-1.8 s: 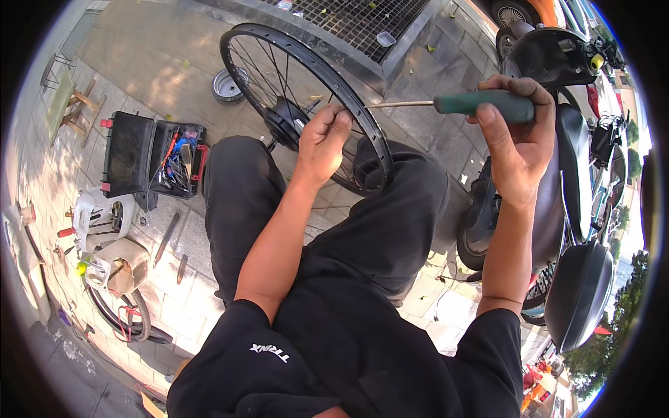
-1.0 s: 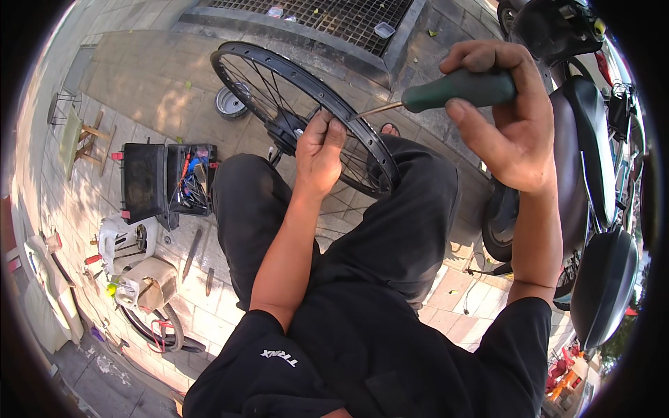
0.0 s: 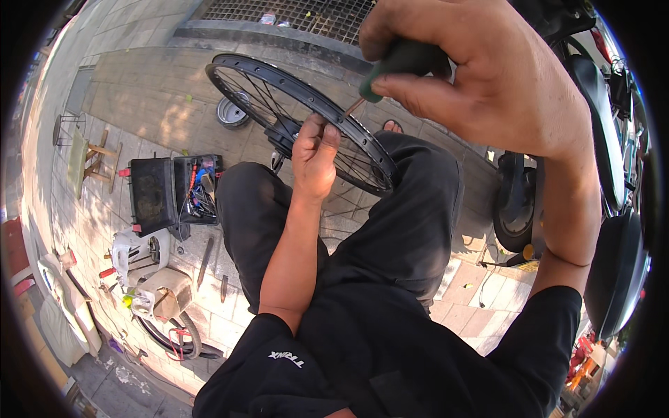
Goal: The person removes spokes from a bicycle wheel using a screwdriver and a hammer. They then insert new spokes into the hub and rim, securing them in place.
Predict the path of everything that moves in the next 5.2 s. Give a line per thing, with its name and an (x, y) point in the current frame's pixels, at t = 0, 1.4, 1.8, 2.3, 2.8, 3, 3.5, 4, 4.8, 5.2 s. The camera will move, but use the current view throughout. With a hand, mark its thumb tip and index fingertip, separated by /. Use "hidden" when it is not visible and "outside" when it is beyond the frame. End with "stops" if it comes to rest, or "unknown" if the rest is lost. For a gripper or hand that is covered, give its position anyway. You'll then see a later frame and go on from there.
green-handled screwdriver: (382, 80) (378, 86) (390, 100) (414, 67) (355, 81) (356, 78) (368, 87) (362, 93) (447, 113) (435, 122)
left hand: (333, 125)/(339, 127) (337, 124)/(342, 114) (335, 123)/(344, 115) (339, 126)/(339, 121) (353, 125)/(354, 118) (359, 121)/(354, 111) (356, 123)/(354, 116) (357, 125)/(353, 117) (343, 131)/(346, 128) (339, 131)/(341, 134)
right hand: (421, 89)/(394, 38) (404, 74)/(415, 26) (404, 75)/(409, 43) (472, 53)/(455, 66) (382, 91)/(391, 82) (386, 84)/(397, 76) (379, 83)/(389, 78) (370, 90)/(380, 85) (499, 135)/(509, 105) (474, 128)/(481, 93)

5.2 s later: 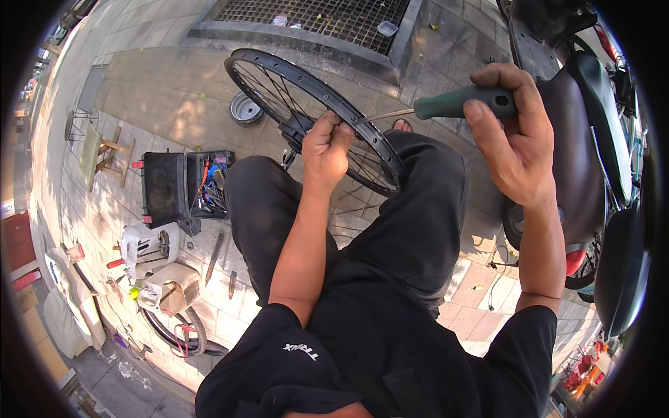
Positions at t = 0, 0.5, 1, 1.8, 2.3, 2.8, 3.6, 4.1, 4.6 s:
green-handled screwdriver: (439, 106) (420, 96) (389, 79) (397, 92) (384, 107) (387, 94) (425, 87) (424, 92) (418, 85)
left hand: (349, 123)/(351, 126) (351, 123)/(354, 123) (352, 123)/(357, 110) (361, 120)/(365, 113) (365, 120)/(371, 116) (365, 119)/(372, 116) (352, 119)/(359, 117) (346, 123)/(353, 120) (346, 125)/(349, 118)
right hand: (476, 109)/(481, 77) (444, 101)/(442, 61) (422, 97)/(434, 58) (407, 73)/(401, 32) (426, 106)/(404, 67) (401, 77)/(404, 37) (441, 87)/(452, 48) (446, 99)/(450, 57) (446, 101)/(436, 54)

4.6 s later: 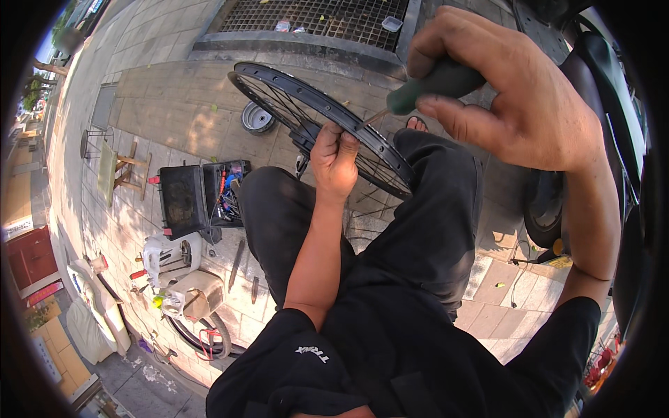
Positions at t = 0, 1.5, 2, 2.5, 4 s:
green-handled screwdriver: (410, 95) (412, 98) (382, 106) (455, 17) (412, 135)
left hand: (352, 132)/(355, 124) (362, 125)/(373, 131) (356, 125)/(369, 125) (362, 129)/(366, 122) (373, 121)/(359, 100)
right hand: (441, 111)/(427, 57) (412, 75)/(424, 35) (389, 88)/(398, 41) outside (396, 148)/(418, 131)

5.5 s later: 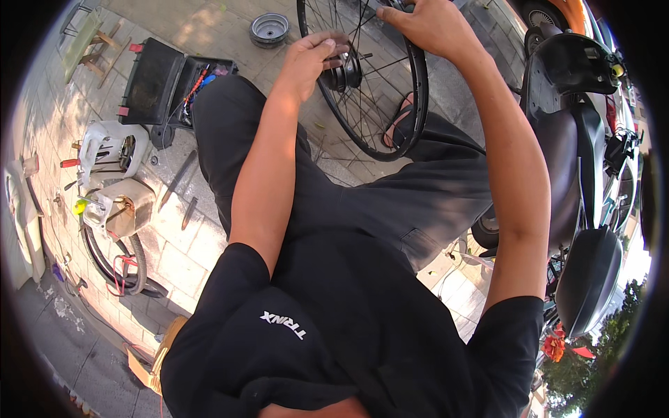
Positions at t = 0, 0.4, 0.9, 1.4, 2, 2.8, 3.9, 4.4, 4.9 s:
black spoked bicycle wheel with hub motor: (364, 68) (357, 64) (356, 58) (365, 55) (362, 53) stops
green-handled screwdriver: hidden hidden outside (431, 18) (421, 39) (436, 93) (433, 73) (424, 47) (452, 59)
left hand: (331, 40)/(341, 35) (333, 77)/(326, 72) (342, 101)/(335, 104) (375, 98)/(377, 91) (408, 129)/(389, 94) (389, 93)/(384, 81) (401, 51)/(403, 51) (378, 27)/(383, 37) (366, 23)/(371, 32)
right hand: (388, 12)/(422, 27) (379, 5)/(408, 18) (377, 4)/(400, 9) (393, 9)/outside (401, 46)/(403, 9) (420, 99)/(429, 69) (420, 79)/(428, 72) (404, 59)/(405, 45) (437, 64)/(423, 40)

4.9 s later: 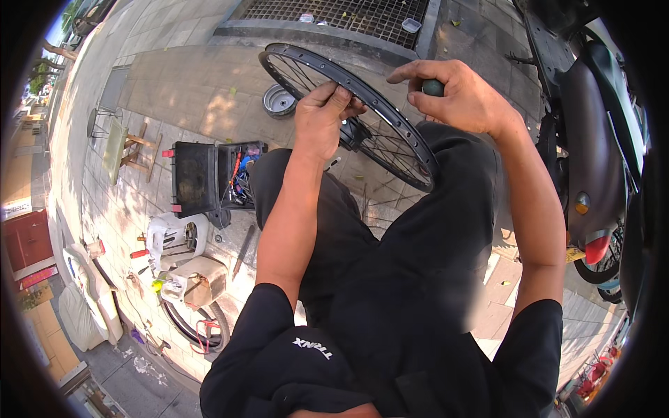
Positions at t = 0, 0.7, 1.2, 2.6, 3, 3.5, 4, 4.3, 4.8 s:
black spoked bicycle wheel with hub motor: (350, 120) (359, 127) (363, 129) (358, 118) (358, 118) (357, 117) (359, 118) (356, 118) (350, 119)
green-handled screwdriver: (432, 89) (424, 109) (437, 126) (453, 130) (454, 126) (453, 127) (459, 131) (456, 134) (437, 119)
left hand: (343, 86)/(353, 90) (341, 87)/(349, 89) (340, 86)/(346, 86) (330, 67)/(336, 68) (330, 65)/(336, 65) (329, 66)/(335, 64) (327, 67)/(335, 66) (328, 69)/(336, 69) (335, 74)/(345, 75)
right hand: (418, 103)/(397, 82) (426, 117)/(388, 96) (441, 134)/(404, 116) (458, 140)/(426, 117) (459, 139)/(427, 112) (458, 137)/(426, 111) (462, 141)/(438, 121) (456, 142)/(433, 121) (438, 129)/(406, 100)

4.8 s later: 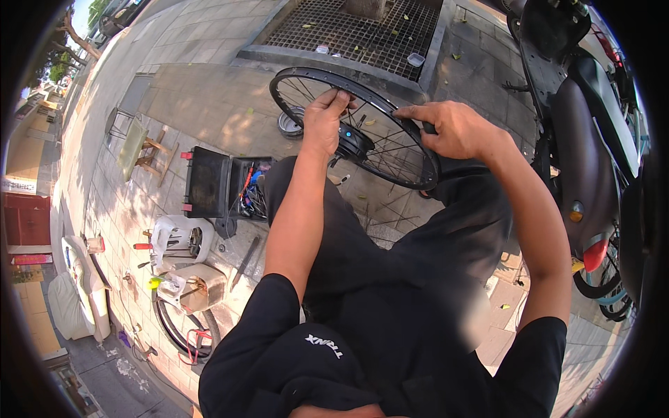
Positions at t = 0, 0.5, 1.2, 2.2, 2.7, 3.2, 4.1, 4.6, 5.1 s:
black spoked bicycle wheel with hub motor: (355, 130) (350, 133) (316, 120) (310, 127) (352, 158) (345, 157) (341, 154) stops
green-handled screwdriver: (429, 127) (422, 80) (359, 120) (359, 110) (396, 83) (389, 122) (376, 125) (380, 131) (379, 129)
left hand: (345, 92)/(353, 94) (341, 100)/(348, 102) (309, 140)/(314, 141) (320, 138)/(328, 138) (367, 146)/(373, 139) stops
right hand: (430, 136)/(402, 112) (409, 82)/(401, 74) (361, 122)/(361, 124) (357, 113)/(356, 110) (389, 92)/(382, 85) (372, 134)/(363, 129) stops

